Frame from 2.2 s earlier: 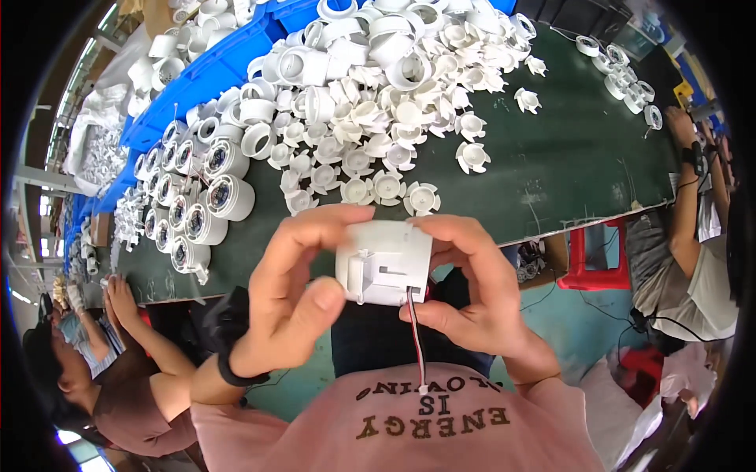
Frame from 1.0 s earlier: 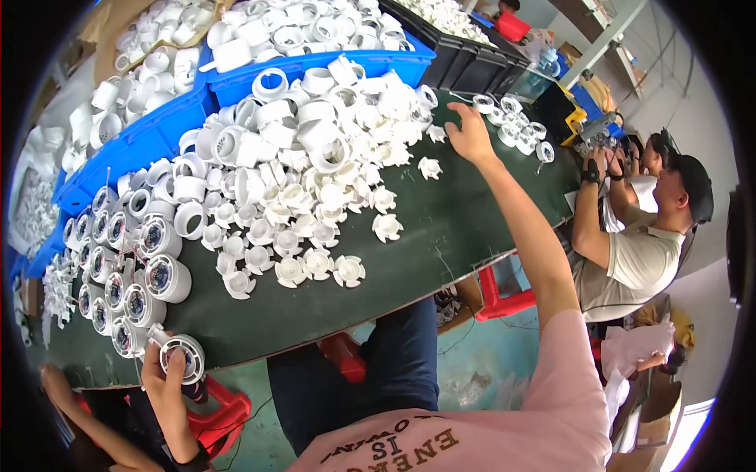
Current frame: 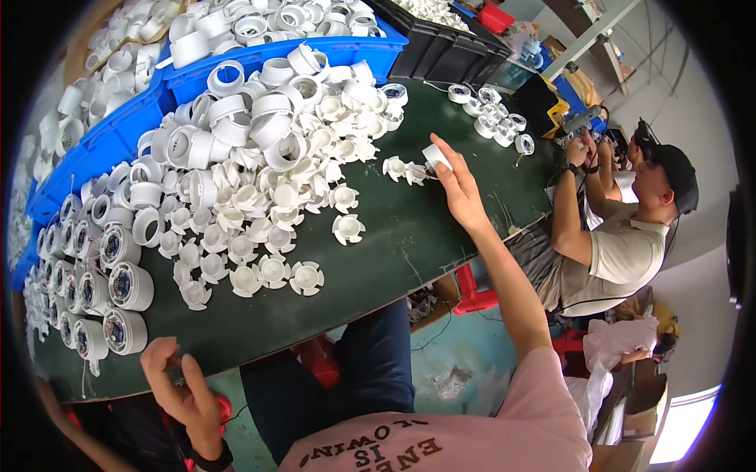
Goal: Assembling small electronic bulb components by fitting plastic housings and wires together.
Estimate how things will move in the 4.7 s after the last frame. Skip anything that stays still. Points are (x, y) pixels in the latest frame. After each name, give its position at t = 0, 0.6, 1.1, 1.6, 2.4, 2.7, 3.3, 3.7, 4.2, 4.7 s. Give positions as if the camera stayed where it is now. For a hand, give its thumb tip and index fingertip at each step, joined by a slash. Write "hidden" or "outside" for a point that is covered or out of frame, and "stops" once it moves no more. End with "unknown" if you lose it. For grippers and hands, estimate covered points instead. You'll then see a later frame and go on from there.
round white motor base with wire: (436, 158) (419, 166) (400, 217) (319, 361) (237, 349) (234, 364) (254, 359) (271, 375) (278, 392) (237, 343)
white plastic impeller: (416, 173) (399, 208) (386, 234) (317, 385) (245, 357) (239, 364) hidden hidden hidden hidden
white plastic ring shroud: hidden hidden hidden hidden (257, 139) (279, 122) (283, 355) (300, 370) (302, 392) (224, 330)
left hand: (183, 361)/(173, 344) (195, 331)/(188, 316) (308, 373)/(277, 336) (321, 367)/(296, 305) (203, 324)/(249, 313) (207, 334)/(250, 332) (249, 345)/(260, 322) (257, 365)/(273, 337) (271, 382)/(285, 352) (192, 322)/(220, 307)
right hand: (439, 166)/(434, 139) (424, 175)/(417, 147) (416, 206)/(385, 194) (297, 333)/(305, 314) (258, 175)/(261, 145) (283, 137)/(299, 126) (285, 374)/(279, 311) (300, 394)/(298, 324) (310, 420)/(282, 352) (281, 386)/(261, 334)

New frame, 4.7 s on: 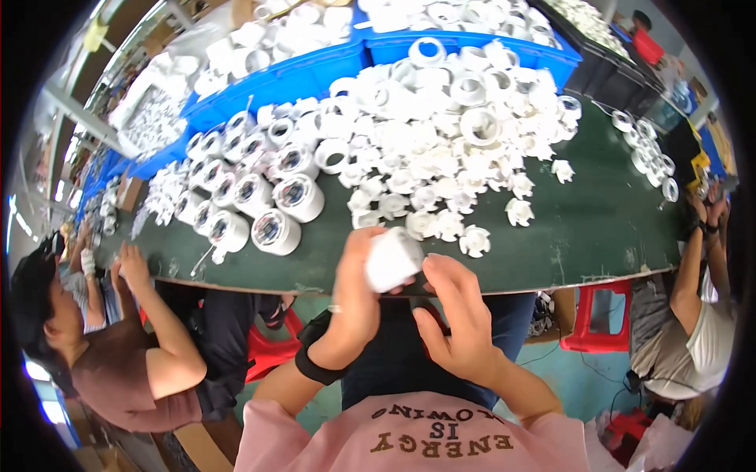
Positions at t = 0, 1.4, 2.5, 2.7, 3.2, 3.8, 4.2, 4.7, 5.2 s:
white assembled fan unit with wire: (275, 231) (275, 231) (275, 231) (275, 231) (275, 231) (275, 231) (275, 231) (275, 231) (242, 224)
round white motor base with wire: (396, 271) (499, 243) (496, 245) (481, 280) (423, 316) (382, 333) (365, 313) (282, 297) (242, 261)
white plastic ring shroud: (392, 254) (478, 237) (476, 236) (462, 281) hidden hidden hidden hidden hidden
white outer housing with bracket: hidden hidden (423, 143) (426, 289) (390, 315) (358, 336) (355, 304) (285, 292) (248, 261)
left hand: (364, 237)/(391, 236) (386, 95)/(365, 72) (416, 179)/(389, 85) (423, 291)/(434, 215) (377, 310)/(387, 275) (341, 345)/(348, 304) (366, 329)/(339, 273) (292, 292)/(278, 264) (239, 247)/(221, 243)
right hand: (415, 324)/(430, 265) (486, 253)/(509, 214) (489, 258)/(512, 214) (470, 305)/(487, 239) (422, 350)/(427, 281) (376, 371)/(385, 300) (366, 337)/(366, 292) (319, 251)/(306, 163) (270, 231)/(261, 179)

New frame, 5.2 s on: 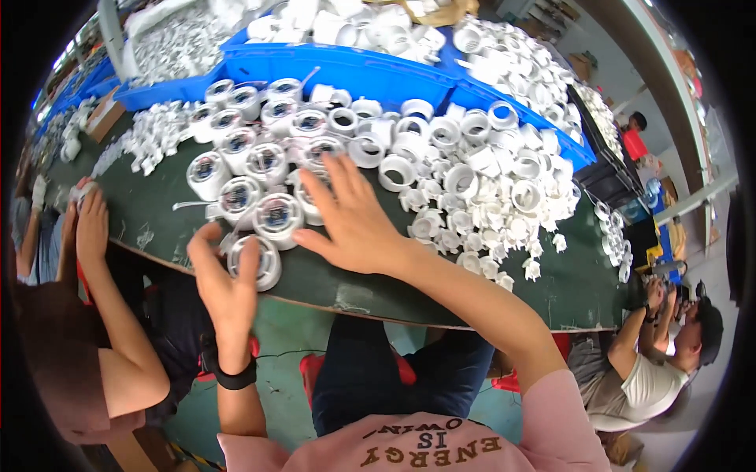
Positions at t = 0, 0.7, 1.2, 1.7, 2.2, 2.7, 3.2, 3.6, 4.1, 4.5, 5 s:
white assembled fan unit with wire: (279, 218) (262, 203) stops
round white motor base with wire: (250, 262) (221, 229) stops
white outer housing with bracket: (254, 262) (228, 235) stops
round white motor base with wire: hidden (611, 242) (611, 242) (611, 242) (611, 242) (611, 242) (554, 278) (567, 282) (548, 279) (544, 283) (539, 277)
round white motor base with wire: hidden hidden hidden (622, 262) (589, 220) (611, 201) (606, 226) stops
left hand: (250, 243)/(223, 230) (289, 292)/(259, 254) (421, 284)/(390, 253) (426, 279)/(395, 246) (395, 297)/(383, 264) (397, 282)/(382, 249) (431, 307)/(439, 275) (498, 323)/(508, 291) (499, 323)/(506, 290) (498, 326)/(507, 291) (503, 326)/(518, 287)
right hand: (300, 235)/(309, 171) (526, 213)/(543, 176) (613, 217)/(623, 212) (595, 215)/(596, 207) (594, 228)/(590, 227) (609, 199)/(612, 195) (552, 281)/(568, 272) (576, 282)/(582, 275) (558, 286)/(562, 260) (552, 286)/(555, 264) (539, 284)/(554, 257)

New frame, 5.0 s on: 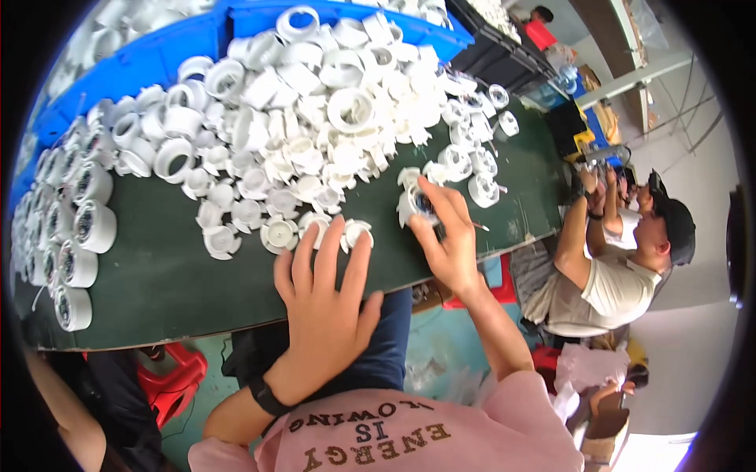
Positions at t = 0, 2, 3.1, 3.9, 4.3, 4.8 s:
round white motor base with wire: (423, 203) (322, 325) (345, 273) (346, 308) (335, 327) (100, 309)
white plastic ring shroud: hidden (360, 346) (360, 252) hidden hidden hidden
white outer housing with bracket: hidden hidden hidden (336, 322) (312, 334) (107, 307)
left hand: (368, 294)/(366, 242) (320, 329)/(337, 303) (237, 47)/(220, 21) (340, 328)/(332, 272) (339, 354)/(301, 291) (89, 303)/(97, 288)
right hand: (415, 219)/(428, 177) (348, 378)/(342, 322) (332, 280)/(353, 243) (365, 369)/(367, 275) (336, 373)/(344, 304) (480, 195)/(504, 177)

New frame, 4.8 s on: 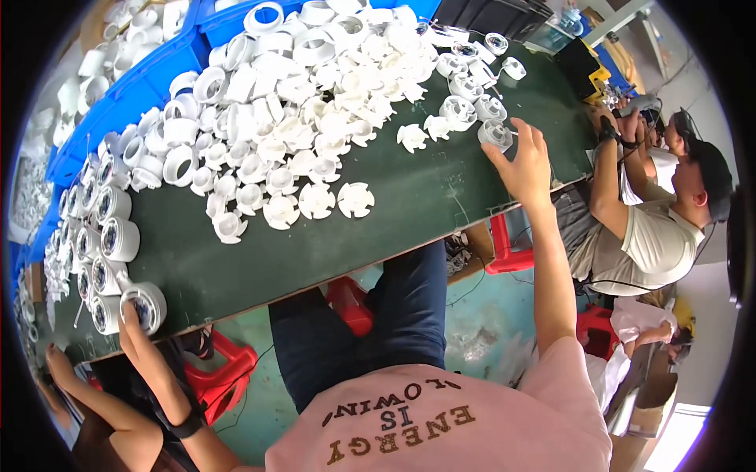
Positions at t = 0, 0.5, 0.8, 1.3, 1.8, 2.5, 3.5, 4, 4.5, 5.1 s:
round white motor base with wire: (495, 137) (436, 178) (383, 184) (406, 177) (408, 177) (396, 179) (304, 281) (292, 276) (319, 293) (327, 305)
white plastic impeller: (356, 199) (356, 199) (356, 199) (372, 194) (380, 194) (380, 194) (314, 283) (307, 265) hidden hidden
white plastic ring shroud: hidden hidden hidden hidden hidden hidden (313, 162) (349, 267) (348, 289) (355, 305)
left hand: (125, 305)/(133, 293) (271, 274)/(255, 237) (339, 251)/(327, 208) (347, 253)/(339, 207) (346, 256)/(340, 208) (324, 264)/(294, 216) (271, 250)/(324, 244) (269, 248)/(306, 243) (297, 261)/(333, 266) (309, 275)/(335, 271)
right hand: (490, 144)/(510, 121) (429, 191)/(451, 142) (377, 206)/(385, 170) (412, 190)/(406, 144) (414, 189)/(405, 150) (406, 193)/(387, 155) (333, 157)/(288, 133) (356, 299)/(335, 242) (338, 332)/(330, 245) (344, 335)/(329, 269)

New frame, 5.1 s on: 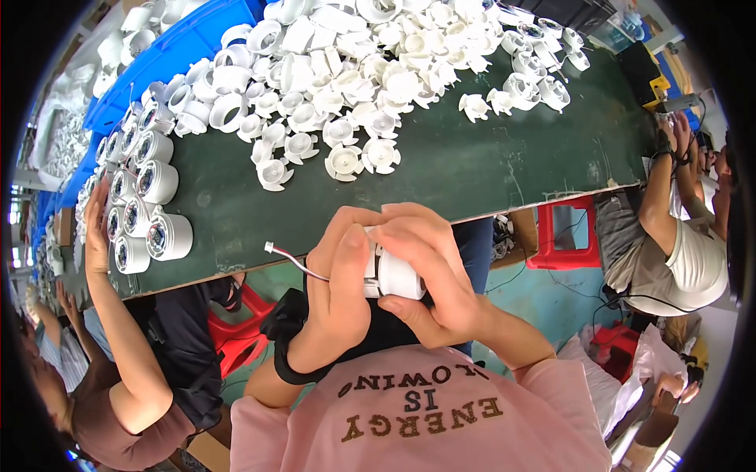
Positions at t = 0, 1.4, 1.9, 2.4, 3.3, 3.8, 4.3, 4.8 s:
round white motor base with wire: (369, 265) (427, 188) (440, 188) (402, 217) (365, 307) (305, 255) (177, 230) (170, 215)
white plastic ring shroud: (400, 269) (438, 163) (431, 170) (373, 228) hidden hidden hidden hidden
white outer housing with bracket: hidden hidden (180, 4) (353, 234) (341, 313) (303, 246) (187, 228) (180, 215)
round white motor base with wire: (521, 91) (521, 91) (521, 91) (521, 91) (521, 91) (521, 91) (544, 100) (514, 90)
left hand: (354, 229)/(382, 231) (428, 218)/(394, 111) (197, 1)/(188, 11) (380, 241)/(440, 212) (354, 325)/(342, 270) (300, 261)/(277, 218) (169, 223)/(171, 212) (280, 236)/(262, 204)
right hand: (382, 301)/(378, 224) (388, 216)/(429, 159) (406, 204)/(448, 145) (388, 263)/(392, 167) (382, 363)/(365, 263) (423, 250)/(409, 173) (549, 113)/(537, 81) (517, 97)/(514, 70)

